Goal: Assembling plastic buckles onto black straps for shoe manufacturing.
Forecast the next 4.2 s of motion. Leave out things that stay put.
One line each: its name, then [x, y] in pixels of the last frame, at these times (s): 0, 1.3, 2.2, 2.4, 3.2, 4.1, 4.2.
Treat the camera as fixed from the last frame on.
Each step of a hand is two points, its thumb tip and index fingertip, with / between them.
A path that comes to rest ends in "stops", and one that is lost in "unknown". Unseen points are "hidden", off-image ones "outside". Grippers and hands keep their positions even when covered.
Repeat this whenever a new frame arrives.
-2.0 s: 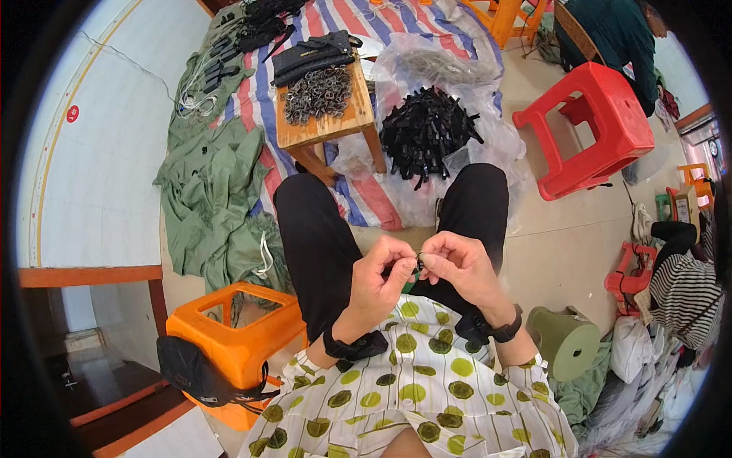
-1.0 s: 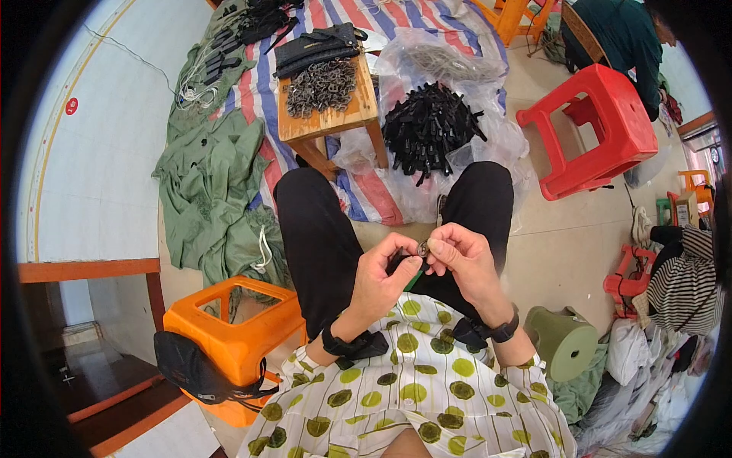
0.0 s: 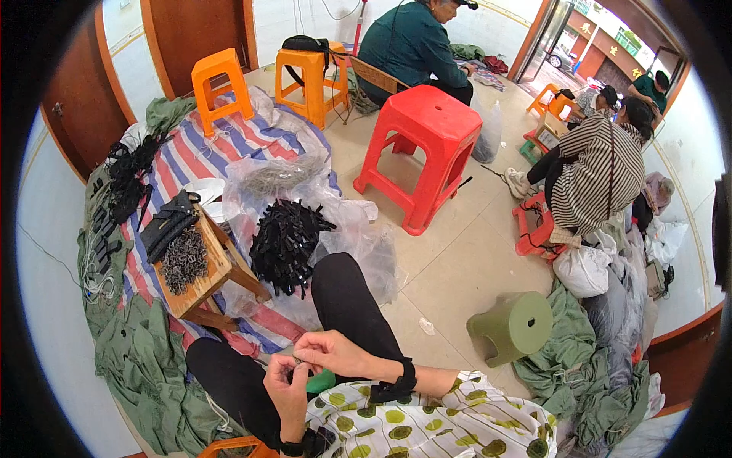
black strap: hidden hidden [295, 366] [295, 368] hidden [289, 386] [289, 385]
left hand: [302, 365]/[298, 367] [286, 361]/[289, 366] [282, 353]/[285, 361] [281, 352]/[285, 361] [304, 361]/[309, 360] [283, 373]/[297, 367] [282, 369]/[292, 362]
right hand: [300, 354]/[300, 357] [307, 369]/[301, 363] [301, 362]/[299, 354] [300, 363]/[298, 354] [305, 355]/[301, 348] [303, 348]/[301, 355] [302, 345]/[301, 352]

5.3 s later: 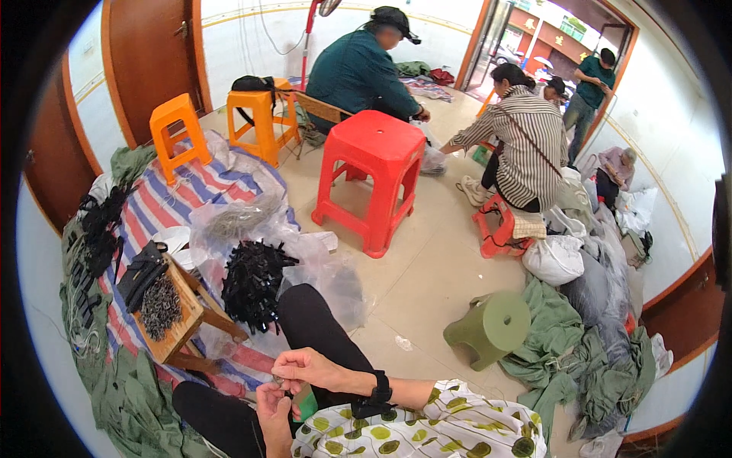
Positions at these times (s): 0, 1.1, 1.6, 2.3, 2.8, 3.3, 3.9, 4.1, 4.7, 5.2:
black strap: hidden [281, 385] [279, 386] [278, 394] [283, 399] [287, 399] [297, 408] [296, 410] [286, 404] [298, 415]
metal buckle: hidden [279, 370] [277, 378] [279, 392] [285, 397] [294, 399] [306, 401] [302, 405] [289, 400] [288, 405]
left hand: [286, 398]/[278, 388] [283, 395]/[282, 390] [282, 394]/[277, 387] [286, 394]/[274, 388] [291, 395]/[279, 395] [296, 396]/[285, 393] [316, 402]/[298, 403] [312, 405]/[296, 405] [303, 399]/[291, 397] [275, 405]/[292, 393]
right hand: [278, 369]/[279, 377] [281, 362]/[279, 369] [282, 370]/[281, 377] [282, 366]/[281, 376] [283, 380]/[294, 387] [290, 379]/[306, 386] [302, 393]/[325, 403] [300, 394]/[326, 405] [290, 382]/[308, 397] [283, 395]/[271, 390]

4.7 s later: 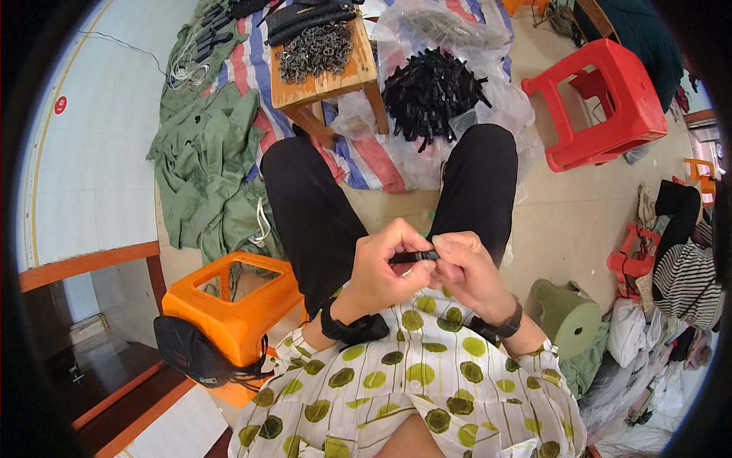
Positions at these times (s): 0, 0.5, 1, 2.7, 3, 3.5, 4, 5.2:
black strap: [413, 256] [416, 280] [407, 278] [434, 243] [431, 240] [436, 231] [437, 225] [436, 233]
left hand: [434, 264]/[423, 252] [399, 248]/[423, 245] [407, 257]/[426, 259] [425, 256]/[419, 255] [421, 253]/[416, 252] [428, 251]/[421, 245] [422, 246]/[418, 240] [422, 252]/[420, 248]
right hand: [444, 239]/[446, 271] [425, 249]/[416, 234] [427, 238]/[420, 245] [450, 223]/[434, 227] [445, 221]/[432, 221] [450, 218]/[437, 216] [438, 234]/[434, 213] [440, 234]/[433, 224]

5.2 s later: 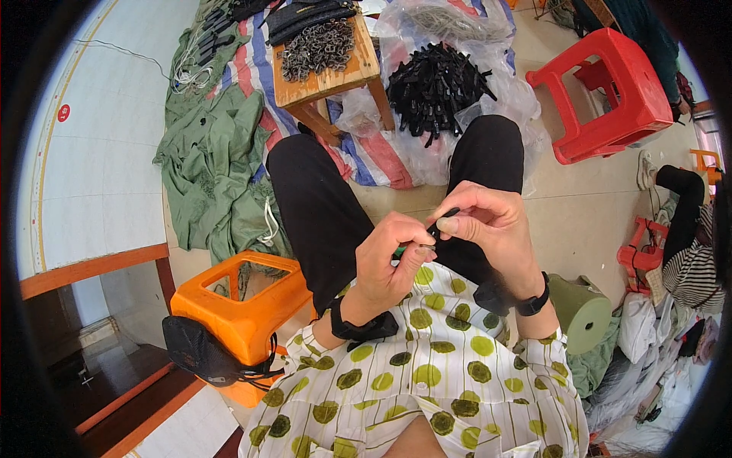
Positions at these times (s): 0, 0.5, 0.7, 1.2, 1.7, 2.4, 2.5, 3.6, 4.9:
black strap: [441, 222] [432, 224] [422, 227] [430, 238] [449, 222] [440, 219] [441, 220] [435, 196] [430, 196]
metal buckle: [429, 243] [420, 235] [416, 231] [448, 217] [440, 228] [427, 228] [428, 230] [428, 219] [422, 220]
left hand: [428, 243]/[425, 238] [420, 234]/[417, 231] [415, 230]/[412, 219] [415, 221]/[439, 224] [436, 240]/[430, 228] [427, 236]/[428, 236] [426, 236]/[428, 238] [420, 225]/[428, 227] [418, 228]/[422, 213]
right hand: [446, 223]/[438, 213] [437, 228]/[433, 215] [440, 231]/[436, 216] [461, 212]/[456, 202] [460, 215]/[452, 205] [456, 207]/[437, 222] [453, 211]/[434, 232] [469, 199]/[462, 192] [454, 206]/[446, 206]

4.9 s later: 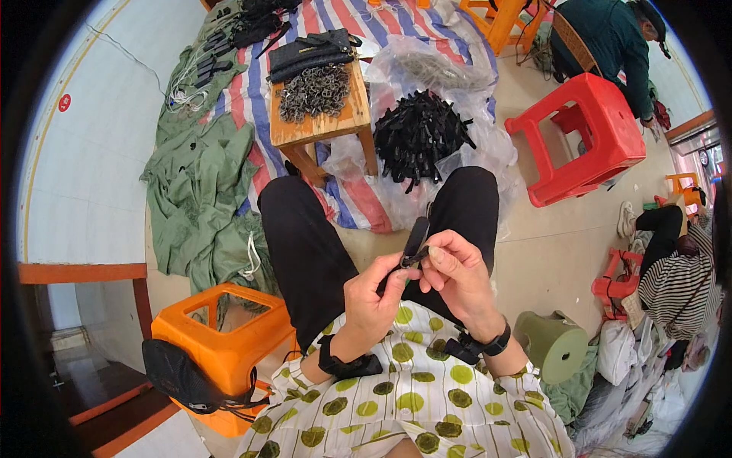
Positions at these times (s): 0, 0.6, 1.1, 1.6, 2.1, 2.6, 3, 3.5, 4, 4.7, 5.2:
black strap: [415, 242] [420, 246] [415, 258] [420, 255] [419, 253] [405, 285] [415, 285] [422, 282] [414, 274] [415, 259] [430, 253]
metal buckle: [407, 263] [405, 267] [407, 266] [410, 272] [411, 272] [409, 283] [410, 285] [411, 289] [411, 280] [411, 269] [426, 268]
left hand: [403, 270]/[406, 257] [400, 266]/[403, 254] [415, 273]/[409, 255] [416, 280]/[407, 266] [417, 277]/[409, 271] [407, 290]/[401, 294] [408, 296]/[414, 294] [411, 291]/[414, 294] [410, 288]/[405, 289] [407, 275]/[417, 273] [420, 281]/[424, 290]
right hand: [437, 251]/[430, 251] [417, 269]/[413, 270] [420, 266]/[415, 269] [424, 272]/[422, 271] [427, 268]/[426, 267] [411, 262]/[406, 259] [430, 263]/[426, 260] [436, 264]/[433, 260] [425, 282]/[424, 279] [428, 248]/[427, 251] [436, 240]/[439, 260]

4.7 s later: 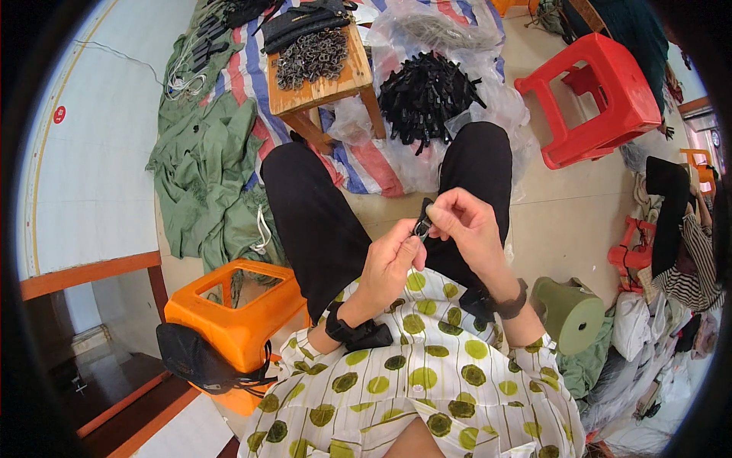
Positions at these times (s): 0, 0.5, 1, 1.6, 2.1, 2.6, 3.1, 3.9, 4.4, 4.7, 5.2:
black strap: [424, 219] [440, 212] [284, 162] hidden hidden hidden hidden hidden hidden hidden hidden
metal buckle: [421, 230] [437, 228] [289, 158] hidden hidden hidden hidden hidden hidden hidden hidden
black strap: hidden hidden hidden hidden hidden [442, 103] [406, 181] [299, 189] [338, 183] [345, 173] [353, 175]
left hand: [417, 237]/[428, 234] [432, 243]/[436, 252] [294, 176]/[307, 179] [295, 154]/[296, 154] [308, 180]/[312, 178] [275, 162]/[279, 156] [413, 215]/[424, 196] [292, 182]/[308, 174] [343, 191]/[354, 179] [350, 180]/[362, 170] [360, 184]/[371, 174]
right hand: [438, 207]/[438, 211] [447, 198]/[451, 220] [465, 174]/[455, 183] [485, 102]/[479, 111] [442, 137]/[452, 138] [447, 122]/[441, 133] [431, 228]/[421, 251] [398, 139]/[384, 162] [375, 70]/[375, 70] [350, 71]/[353, 61] [352, 71]/[354, 63]

